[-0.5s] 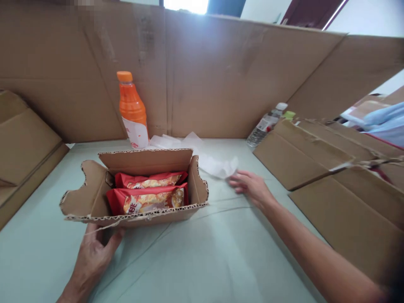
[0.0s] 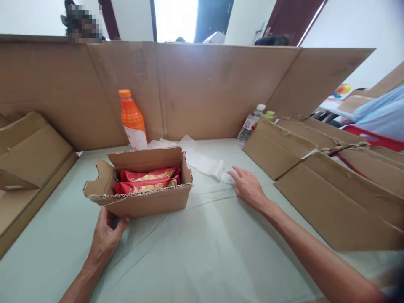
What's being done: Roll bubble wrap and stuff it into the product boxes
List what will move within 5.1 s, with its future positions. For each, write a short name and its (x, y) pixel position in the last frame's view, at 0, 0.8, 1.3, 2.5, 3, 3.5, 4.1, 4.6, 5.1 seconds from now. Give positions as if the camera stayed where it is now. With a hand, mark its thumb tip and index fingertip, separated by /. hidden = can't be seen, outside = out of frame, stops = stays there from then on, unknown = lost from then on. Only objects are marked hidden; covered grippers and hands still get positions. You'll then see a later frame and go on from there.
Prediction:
strip of bubble wrap: (210, 167) (203, 205) (207, 199) (212, 231) (210, 228) (211, 216) (212, 201) (214, 221) (210, 219)
left hand: (128, 214)/(118, 206) (120, 223)/(100, 204) (200, 241)/(210, 236) (204, 274)/(211, 278) (204, 274)/(211, 278) (207, 247)/(214, 249) (205, 216)/(209, 201) (203, 246)/(212, 235) (208, 250)/(213, 234)
right hand: (238, 184)/(226, 174) (216, 201)/(207, 191) (213, 174)/(204, 172) (221, 226)/(213, 214) (212, 231)/(205, 223) (219, 225)/(207, 220) (219, 233)/(210, 225) (229, 246)/(218, 239) (226, 247)/(214, 238)

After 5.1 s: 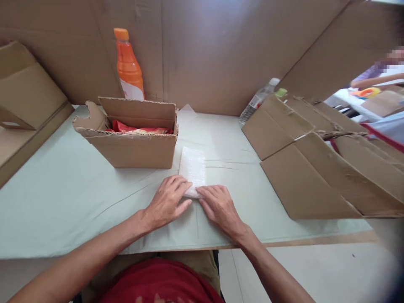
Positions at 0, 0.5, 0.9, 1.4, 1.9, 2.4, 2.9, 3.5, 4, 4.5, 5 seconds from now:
strip of bubble wrap: (193, 173) (189, 187) (188, 196) (185, 212) (182, 196) (179, 205) (188, 196) (140, 105) (150, 127) (150, 130) (140, 133)
left hand: (186, 197)/(193, 187) (178, 193)/(181, 183) (175, 209)/(165, 190) (179, 209)/(168, 188) (180, 212)/(172, 185) (173, 215)/(170, 183) (123, 155)/(116, 123) (96, 159)/(98, 134) (99, 160)/(100, 135) (99, 160)/(100, 137) (99, 160)/(101, 139)
right hand: (202, 198)/(194, 191) (195, 209)/(190, 199) (195, 205)/(191, 196) (198, 202)/(194, 192) (181, 204)/(183, 190) (196, 208)/(188, 177) (197, 189)/(198, 186) (161, 105)/(171, 101) (159, 125)/(160, 124) (163, 131)/(164, 133) (146, 138)/(137, 125)

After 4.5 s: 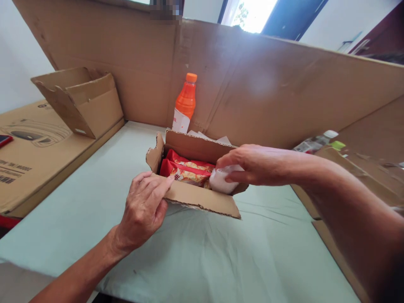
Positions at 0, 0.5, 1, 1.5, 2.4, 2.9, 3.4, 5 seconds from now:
open cardboard box with red and yellow snack packs: (193, 175) (193, 175) (193, 175) (193, 175) (242, 206) (295, 216) (288, 190) (312, 181)
strip of bubble wrap: (225, 179) (207, 175) (197, 180) (199, 179) (247, 218) hidden hidden hidden
left hand: (160, 194)/(176, 177) (160, 194)/(175, 179) (159, 194)/(174, 178) (151, 193)/(137, 166) (199, 219)/(197, 194) (251, 203)/(247, 181) (265, 202)/(257, 179) (122, 131)/(125, 112)
right hand: (229, 178)/(231, 180) (208, 180)/(195, 161) (212, 180)/(212, 185) (264, 177)/(254, 172) (275, 253)/(272, 251) (307, 264)/(318, 250) (299, 239)/(310, 221) unknown

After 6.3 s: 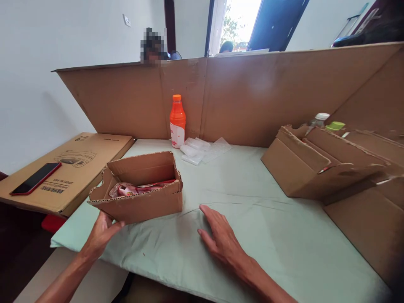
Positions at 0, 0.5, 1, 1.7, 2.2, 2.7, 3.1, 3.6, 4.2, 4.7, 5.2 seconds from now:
open cardboard box with red and silver snack packs: (142, 190) (164, 182) (164, 186) (164, 182) (172, 180) (189, 164) stops
strip of bubble wrap: (192, 153) (192, 153) (193, 150) (245, 178) (238, 178) (238, 178) (238, 183) (235, 185) (236, 226) (240, 224) (240, 229)
left hand: (125, 217)/(117, 193) (150, 202)/(141, 188) (152, 204)/(148, 203) (153, 205)/(144, 196) (156, 203)/(148, 195) (170, 185)/(166, 178) (169, 187)/(166, 182) (165, 190)/(157, 175) (211, 246)/(215, 213) (220, 227)/(226, 206) (228, 245)/(236, 243)
right hand: (203, 228)/(198, 206) (205, 201)/(198, 190) (202, 161)/(197, 157) (277, 201)/(274, 192) (206, 210)/(204, 190) (243, 182)/(243, 173) (256, 186)/(257, 183) (251, 188)/(249, 182) (244, 258)/(246, 265) (253, 243)/(251, 237) (246, 209)/(238, 200)

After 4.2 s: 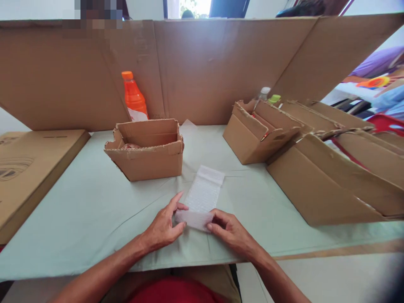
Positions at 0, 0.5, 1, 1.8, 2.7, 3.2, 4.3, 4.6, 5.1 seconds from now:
strip of bubble wrap: (201, 198) (205, 195) (206, 199) (207, 187) (207, 191) (209, 196) (206, 200) (206, 199) (200, 202)
left hand: (181, 222)/(182, 192) (189, 202)/(194, 182) (197, 215)/(203, 212) (187, 218)/(200, 205) (193, 212)/(198, 202) (195, 207)/(200, 196) (195, 210)/(201, 197) (197, 205)/(199, 192) (201, 214)/(198, 200)
right hand: (207, 223)/(210, 228) (215, 208)/(215, 204) (210, 181)/(204, 175) (210, 213)/(202, 211) (210, 219)/(205, 213) (213, 221)/(209, 212) (216, 212)/(213, 205) (214, 212)/(208, 201) (209, 211)/(206, 203)

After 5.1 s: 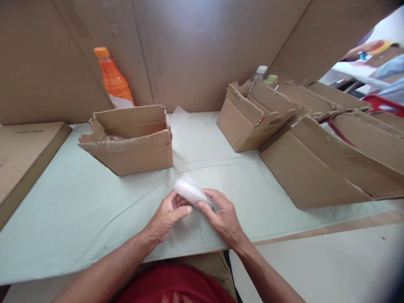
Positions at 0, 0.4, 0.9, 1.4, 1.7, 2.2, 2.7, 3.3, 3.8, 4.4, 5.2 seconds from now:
strip of bubble wrap: (192, 193) (186, 196) (185, 205) (183, 209) (181, 206) (162, 194) (149, 190) (187, 128) (137, 130) (136, 138) (137, 131)
left hand: (192, 205)/(190, 191) (190, 203)/(188, 191) (192, 214)/(193, 195) (195, 217)/(194, 207) (191, 214)/(190, 206) (164, 195)/(170, 187) (149, 193)/(155, 181) (112, 150)/(121, 144) (111, 159)/(121, 155) (113, 160)/(122, 156) (116, 160)/(110, 148)
right hand: (200, 201)/(198, 193) (196, 207)/(196, 193) (193, 209)/(194, 194) (195, 203)/(191, 173) (192, 209)/(188, 180) (164, 214)/(169, 185) (152, 203)/(154, 198) (186, 141)/(187, 132) (149, 127)/(146, 126) (144, 134)/(148, 138) (164, 155)/(167, 142)

